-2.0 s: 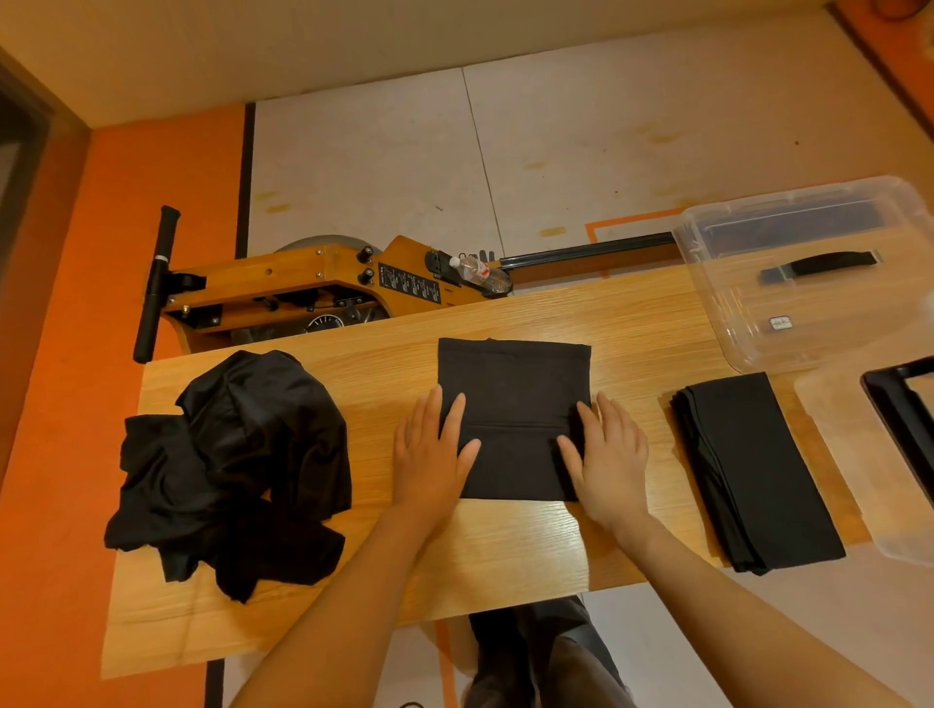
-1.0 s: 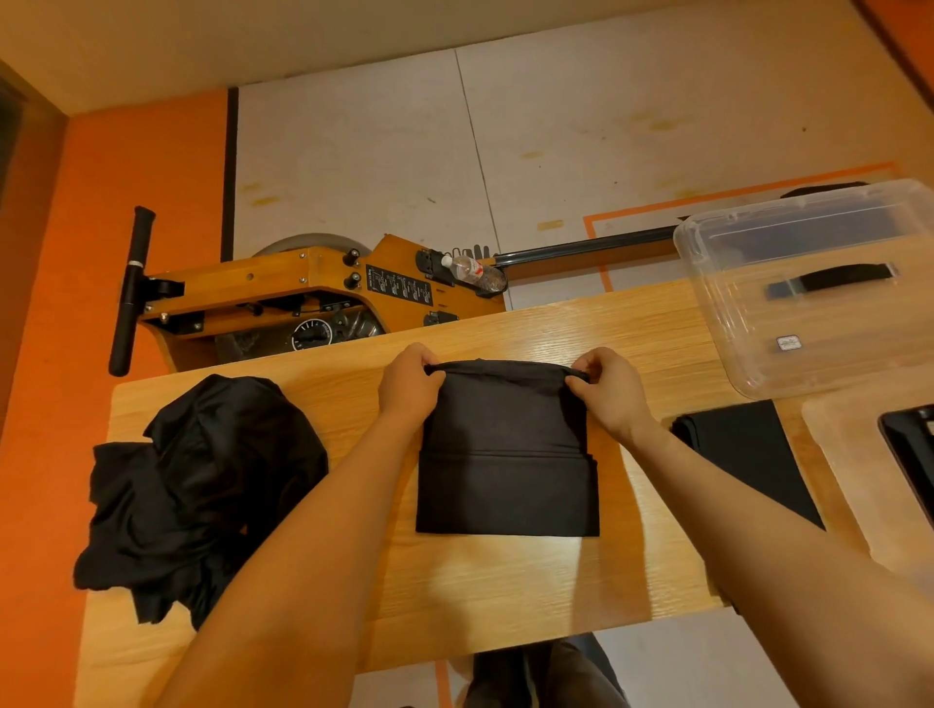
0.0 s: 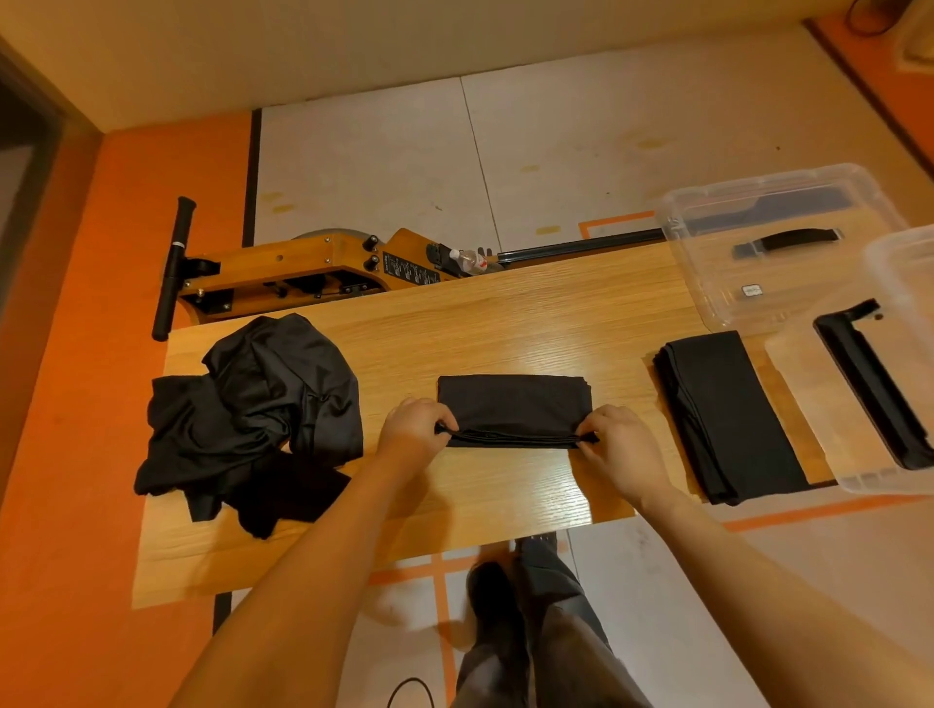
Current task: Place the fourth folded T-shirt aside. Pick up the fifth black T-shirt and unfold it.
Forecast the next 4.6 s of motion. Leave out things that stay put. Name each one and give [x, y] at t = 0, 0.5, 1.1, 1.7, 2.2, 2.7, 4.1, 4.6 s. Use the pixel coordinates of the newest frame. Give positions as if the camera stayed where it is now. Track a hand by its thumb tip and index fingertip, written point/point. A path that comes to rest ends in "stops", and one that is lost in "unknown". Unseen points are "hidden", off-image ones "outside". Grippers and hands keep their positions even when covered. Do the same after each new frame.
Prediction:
black T-shirt: [514, 412] [506, 414] [514, 419] [512, 418] [514, 417] [558, 333] [644, 304] [645, 298]
left hand: [447, 425]/[456, 423] [469, 407]/[468, 386] [489, 427]/[472, 381] [458, 401]/[439, 394] [450, 408]/[444, 388] [505, 318]/[510, 286] [618, 252]/[643, 246] [619, 253]/[632, 228]
right hand: [580, 442]/[577, 432] [545, 417]/[549, 392] [542, 427]/[565, 390] [569, 408]/[579, 410] [584, 408]/[582, 398] [608, 361]/[619, 333] [657, 338]/[687, 333] [655, 327]/[684, 322]

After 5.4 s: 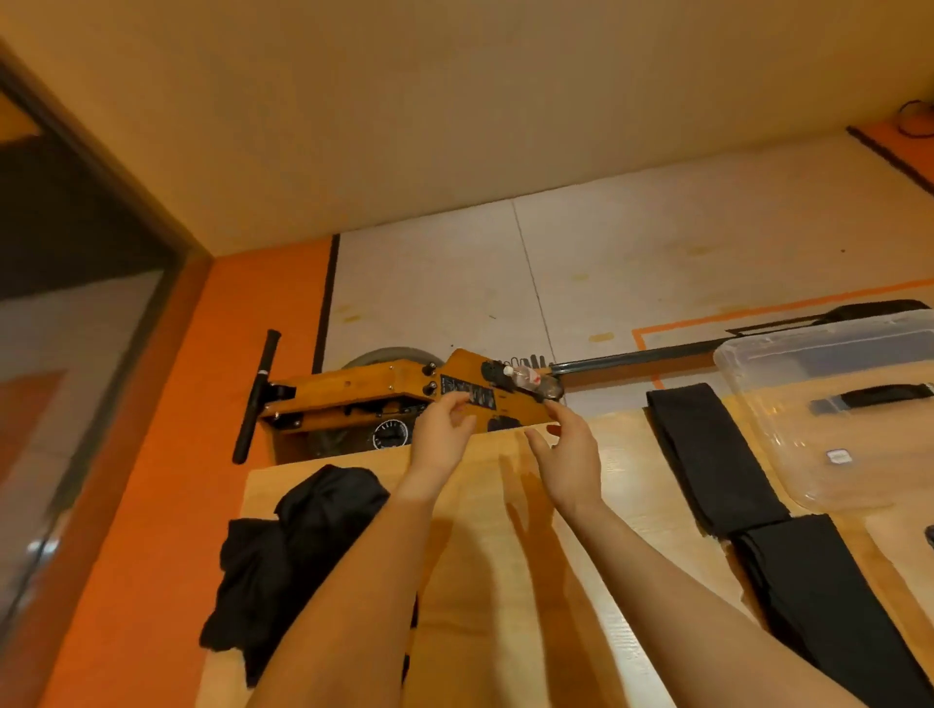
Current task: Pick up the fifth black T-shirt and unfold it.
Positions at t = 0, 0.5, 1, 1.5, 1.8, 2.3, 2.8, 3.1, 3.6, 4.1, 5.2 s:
black T-shirt: [330, 511] [330, 511] [342, 535] [354, 532] [377, 512] [406, 506] [395, 505] [390, 502] [375, 502] [384, 499] [388, 481]
left hand: [472, 416]/[468, 393] [273, 559]/[264, 537] [267, 625]/[256, 604] [303, 610]/[284, 585] [329, 584]/[308, 561] [377, 578]/[356, 549] [416, 586]/[405, 553] [448, 552]/[439, 528] [415, 499]/[418, 501] [345, 481]/[343, 478] [311, 522]/[317, 543]
right hand: [530, 426]/[547, 397] [368, 547]/[383, 499] [341, 567]/[347, 529] [374, 516]/[373, 515] [421, 483]/[416, 481] [472, 539]/[492, 516] [477, 550]/[473, 556] [476, 537]/[472, 542] [461, 476]/[458, 484] [441, 463]/[443, 435] [469, 358]/[462, 366]

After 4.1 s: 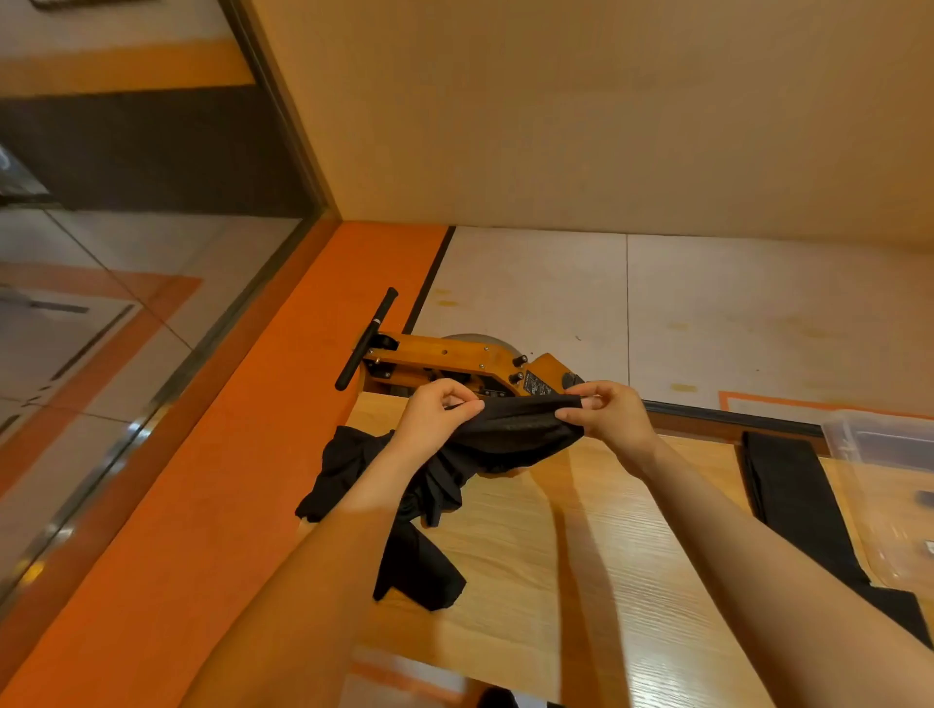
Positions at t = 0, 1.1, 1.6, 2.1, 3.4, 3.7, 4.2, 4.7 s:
black T-shirt: [489, 438] [498, 426] [497, 427] [496, 432] [484, 422] [455, 455] [433, 465] [450, 444]
left hand: [481, 402]/[477, 401] [452, 422]/[450, 441] [441, 436]/[443, 419] [440, 435]/[459, 415] [425, 407]/[425, 403] [436, 408]/[436, 408] [421, 421]/[419, 421] [436, 442]/[438, 436]
right hand: [560, 415]/[564, 395] [608, 337]/[596, 344] [613, 335]/[607, 337] [609, 340]/[602, 346] [577, 343]/[570, 343] [460, 397]/[464, 384] [427, 411]/[430, 416] [460, 359]/[456, 363]

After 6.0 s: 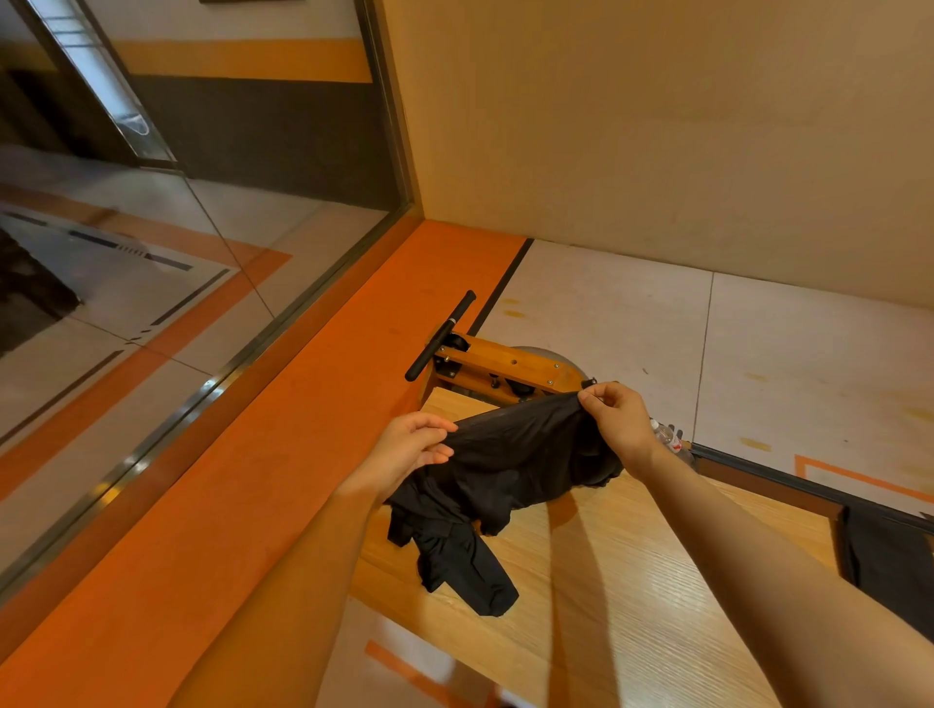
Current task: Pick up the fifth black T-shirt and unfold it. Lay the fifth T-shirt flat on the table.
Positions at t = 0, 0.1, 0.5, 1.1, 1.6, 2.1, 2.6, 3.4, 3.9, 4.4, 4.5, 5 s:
black T-shirt: [514, 454] [515, 453] [515, 454] [511, 453] [542, 428] [656, 372] [764, 289] [761, 424] [711, 541] [695, 625] [692, 632] [678, 600]
left hand: [442, 434]/[454, 432] [454, 441]/[455, 430] [452, 420]/[444, 426] [398, 415]/[402, 420] [420, 373]/[424, 380] [541, 237]/[542, 239] [634, 109]/[633, 108] [584, 328]/[586, 324] [534, 473]/[541, 474] [517, 586]/[518, 592] [514, 595]/[513, 600] [539, 517]/[540, 519]
right hand: [582, 391]/[578, 395] [583, 391]/[578, 395] [586, 397]/[581, 402] [648, 432]/[628, 410] [697, 394]/[697, 383] [904, 294]/[905, 283] outside outside outside outside outside [901, 698]/[898, 682]

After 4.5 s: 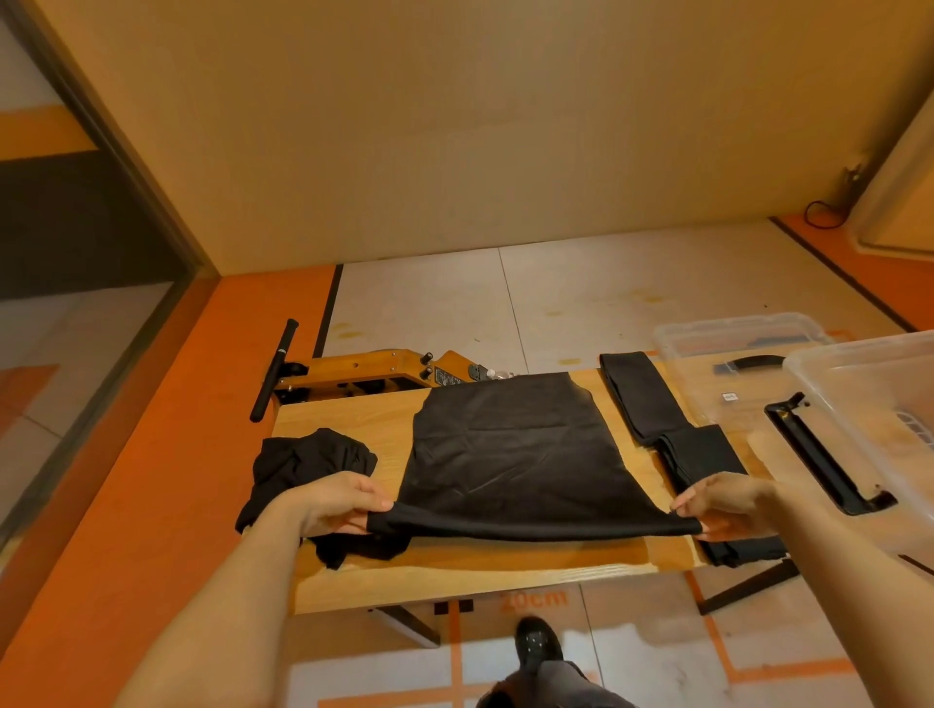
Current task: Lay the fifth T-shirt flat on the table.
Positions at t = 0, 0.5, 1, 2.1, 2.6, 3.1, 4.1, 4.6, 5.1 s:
black T-shirt: [520, 461] [512, 453] [510, 436] [510, 439] [508, 434] [507, 433] [512, 445] [515, 467] [521, 483]
left hand: [392, 506]/[393, 511] [396, 447]/[398, 448] [408, 400]/[409, 401] [404, 490]/[396, 494] [402, 480]/[399, 482] [402, 475]/[401, 481] [402, 503]/[391, 501] [405, 539]/[392, 540] [408, 576]/[396, 580]
right hand: [683, 515]/[672, 513] [644, 439]/[641, 432] [616, 393]/[617, 387] [626, 476]/[629, 487] [628, 463]/[630, 465] [616, 456]/[616, 458] [639, 486]/[639, 493] [655, 516]/[658, 523] [670, 545]/[667, 556]

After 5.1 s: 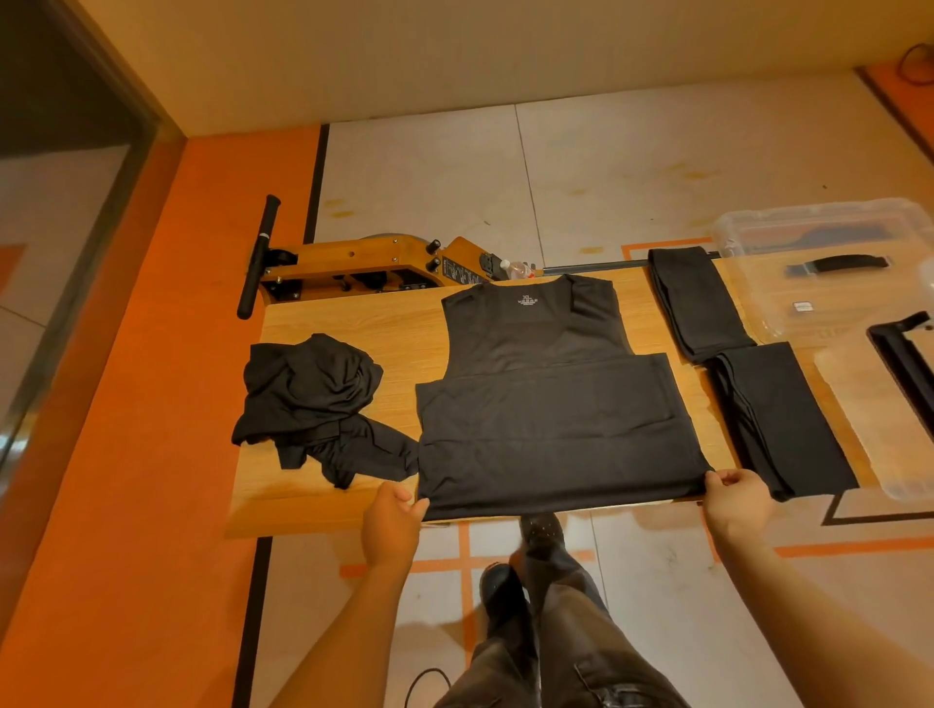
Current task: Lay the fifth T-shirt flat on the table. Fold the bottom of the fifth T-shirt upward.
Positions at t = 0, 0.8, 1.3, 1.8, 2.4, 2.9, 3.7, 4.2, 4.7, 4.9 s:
left hand: [424, 499]/[410, 504] [466, 414]/[453, 386] [505, 373]/[474, 337] [517, 358]/[490, 319] [550, 336]/[533, 301] [494, 325]/[465, 300] [454, 336]/[429, 312] [428, 398]/[411, 396] [418, 388]/[417, 393] [415, 384]/[412, 387]
right hand: [711, 474]/[706, 485] [619, 411]/[632, 383] [571, 361]/[579, 331] [576, 326]/[583, 317] [569, 315]/[583, 282] [558, 319]/[577, 283] [598, 312]/[615, 293] [639, 357]/[666, 339] [648, 349]/[658, 351] [651, 347]/[662, 345]

